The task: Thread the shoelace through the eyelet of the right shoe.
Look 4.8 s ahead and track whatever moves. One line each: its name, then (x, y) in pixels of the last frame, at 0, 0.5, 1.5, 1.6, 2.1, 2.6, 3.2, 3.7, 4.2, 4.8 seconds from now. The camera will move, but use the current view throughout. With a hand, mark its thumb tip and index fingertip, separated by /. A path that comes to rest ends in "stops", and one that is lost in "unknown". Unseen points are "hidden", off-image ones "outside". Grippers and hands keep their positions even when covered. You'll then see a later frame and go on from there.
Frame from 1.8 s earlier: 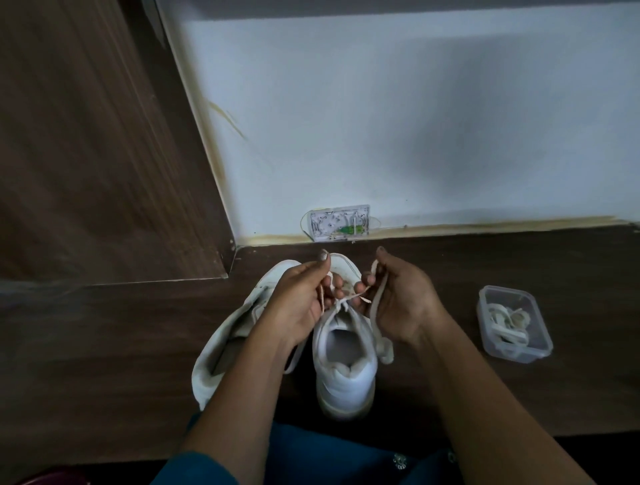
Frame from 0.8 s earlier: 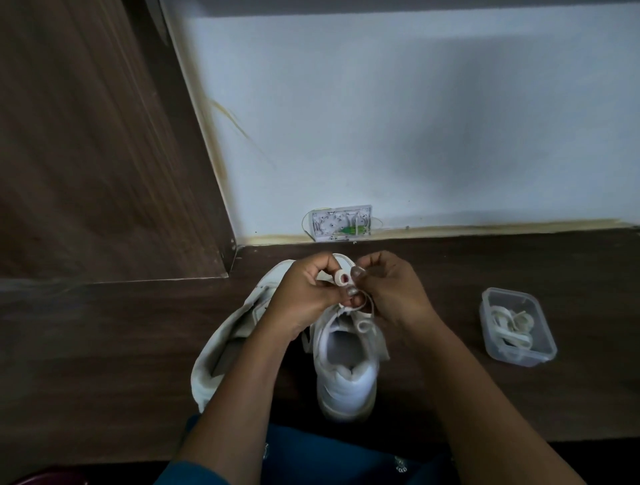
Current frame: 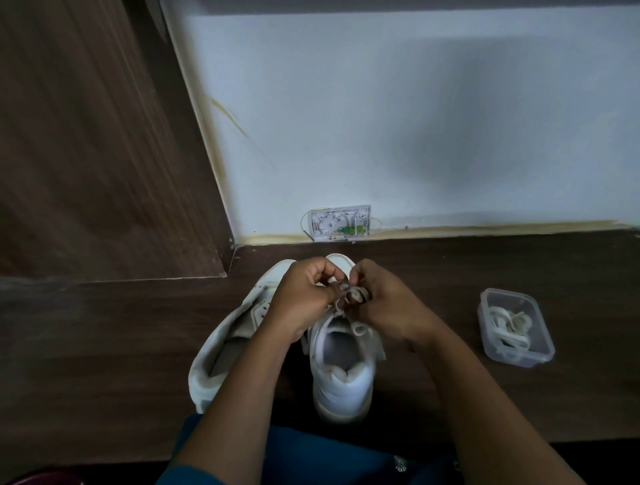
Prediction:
white shoelace: (349, 295) (343, 294) (346, 298) (348, 298) (347, 302) (358, 298) (357, 306) (359, 302) (358, 306) (355, 309)
left hand: (345, 285)/(345, 282) (325, 286)/(332, 286) (332, 296)/(343, 284) (330, 289)/(338, 279) (331, 291)/(334, 281) (351, 308)/(356, 293) (344, 308)/(354, 299) (345, 305)/(360, 300) (346, 312)/(356, 299) (343, 312)/(347, 300)
right hand: (345, 306)/(350, 285) (351, 292)/(359, 292) (362, 278)/(367, 284) (361, 282)/(361, 287) (360, 289)/(360, 293) (369, 276)/(372, 287) (374, 323)/(370, 317) (407, 236)/(408, 249) (388, 245)/(376, 240) (367, 273)/(362, 282)

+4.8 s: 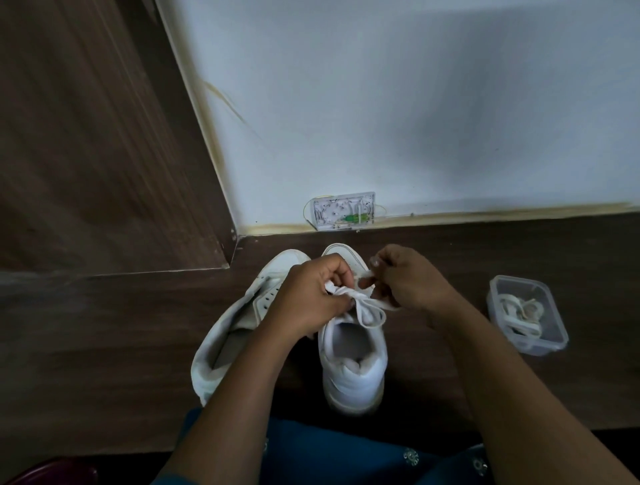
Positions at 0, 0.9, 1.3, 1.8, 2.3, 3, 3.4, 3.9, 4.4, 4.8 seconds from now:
white shoelace: (360, 299) (360, 298) (359, 299) (358, 301) (363, 301) (347, 294) (349, 295) (351, 297) (351, 295) (345, 292)
left hand: (347, 302)/(352, 290) (356, 300)/(355, 291) (356, 300)/(357, 292) (346, 300)/(354, 298) (350, 299)/(355, 296) (353, 298)/(356, 291) (349, 296)/(352, 290) (347, 296)/(354, 292) (349, 300)/(346, 279) (325, 282)/(299, 297)
right hand: (372, 262)/(367, 271) (365, 289)/(350, 287) (363, 289)/(350, 279) (364, 297)/(357, 286) (364, 296)/(350, 290) (349, 308)/(360, 296) (361, 307)/(361, 303) (347, 314)/(371, 312) (355, 303)/(349, 286) (350, 300)/(352, 291)

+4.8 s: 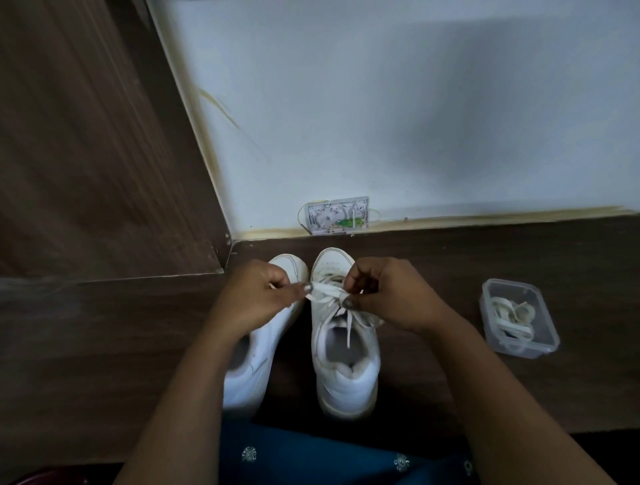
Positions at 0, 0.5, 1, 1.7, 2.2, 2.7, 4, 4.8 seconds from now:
white shoelace: (338, 296) (336, 294) (342, 302) (347, 304) (355, 304) (346, 301) stops
left hand: (318, 287)/(292, 302) (321, 248)/(318, 270) (342, 305)/(339, 306) (338, 308)/(343, 309) (343, 306)/(345, 304) (346, 303)/(340, 291) (316, 302)/(321, 281) (323, 299)/(317, 303)
right hand: (344, 305)/(345, 295) (346, 307)/(352, 294) (353, 308)/(348, 294) (352, 307)/(345, 297) (358, 308)/(342, 295) (352, 309)/(338, 300) (350, 282)/(340, 287) (352, 273)/(351, 265)

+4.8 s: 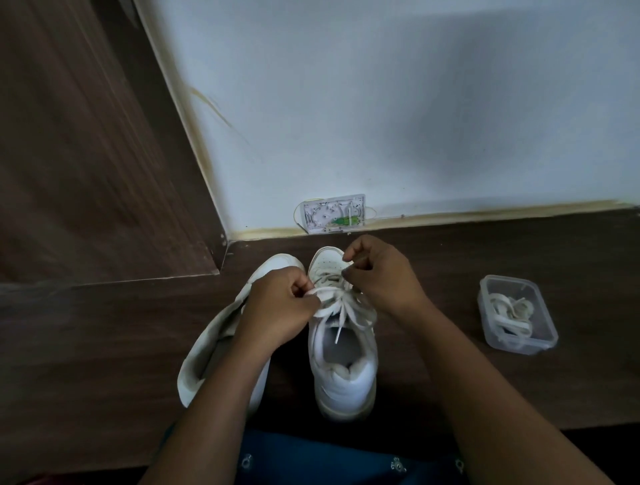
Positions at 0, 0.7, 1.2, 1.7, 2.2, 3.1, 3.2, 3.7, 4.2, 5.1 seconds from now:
left hand: (320, 299)/(313, 303) (326, 310)/(324, 298) (342, 284)/(333, 303) (323, 307)/(322, 292) (336, 306)/(350, 300) (335, 301)/(339, 288) (328, 300)/(333, 292) (318, 299)/(328, 294) (321, 297)/(322, 296) (326, 300)/(322, 305)
right hand: (349, 272)/(347, 264) (375, 304)/(361, 300) (362, 304)/(355, 301) (368, 329)/(359, 316) (368, 327)/(360, 322) (361, 300)/(355, 291) (361, 298)/(352, 293) (371, 309)/(364, 304) (369, 309)/(374, 299) (362, 303)/(357, 308)

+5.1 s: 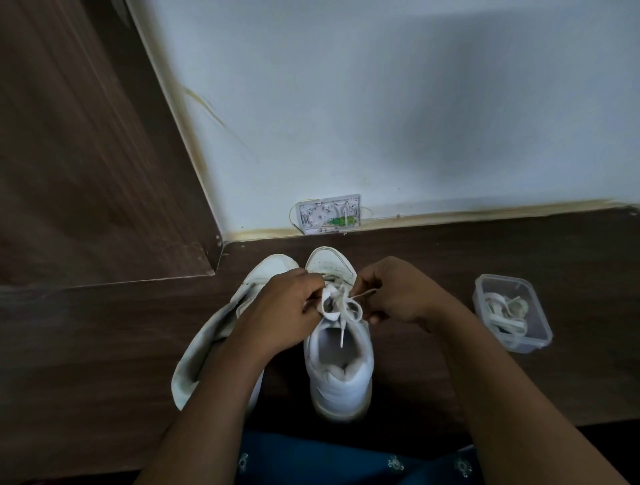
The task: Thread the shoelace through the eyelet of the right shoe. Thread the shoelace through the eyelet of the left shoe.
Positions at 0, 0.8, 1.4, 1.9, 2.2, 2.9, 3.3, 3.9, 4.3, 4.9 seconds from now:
white sneaker (right foot): (338, 337) (338, 337) (338, 337) (338, 337) (338, 337) (343, 339) (352, 335) (350, 341) stops
white sneaker (left foot): (221, 330) (221, 330) (221, 330) (221, 330) (221, 330) (246, 348) (278, 347) stops
white shoelace: (340, 302) (336, 299) (339, 306) (340, 307) (338, 307) (309, 295) (320, 293) (343, 299) stops
white shoelace: (506, 314) (506, 314) (506, 314) (506, 314) (506, 314) (506, 314) (506, 314) (457, 274) (417, 242) (248, 260)
left hand: (322, 301)/(317, 306) (317, 309)/(311, 314) (314, 299)/(306, 302) (335, 305)/(328, 305) (331, 294)/(321, 293) (263, 316)/(254, 312) (310, 301)/(288, 286) (498, 320)/(494, 290) (414, 260)/(427, 208) (246, 257)/(259, 269)
right hand: (357, 303)/(353, 308) (368, 307)/(361, 313) (361, 295)/(360, 298) (361, 305)/(352, 296) (361, 302)/(352, 296) (311, 298)/(314, 291) (313, 297)/(319, 283) (502, 315)/(495, 301) (409, 245)/(402, 251) (235, 303)/(236, 254)

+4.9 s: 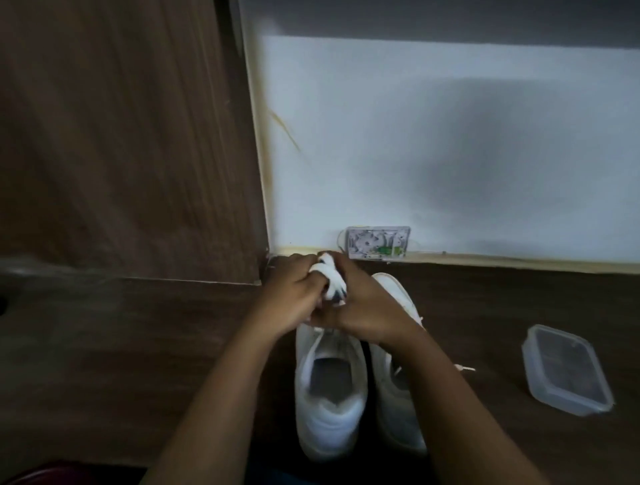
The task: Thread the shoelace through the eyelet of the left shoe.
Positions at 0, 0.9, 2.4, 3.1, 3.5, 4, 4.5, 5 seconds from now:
white shoelace: (329, 277) (299, 272) (267, 332) (238, 349) (243, 353) stops
left hand: (320, 273)/(328, 286) (261, 269)/(271, 270) (308, 280)/(309, 293) (325, 298)/(340, 297) (326, 296)/(332, 297) (340, 299)/(339, 310) (335, 299)/(339, 300) (338, 303)/(343, 306)
right hand: (304, 316)/(306, 269) (358, 282)/(359, 284) (350, 286)/(345, 278) (334, 301)/(354, 304) (349, 292)/(358, 301) (353, 295)/(357, 303) (346, 299)/(352, 305) (352, 300)/(353, 309)

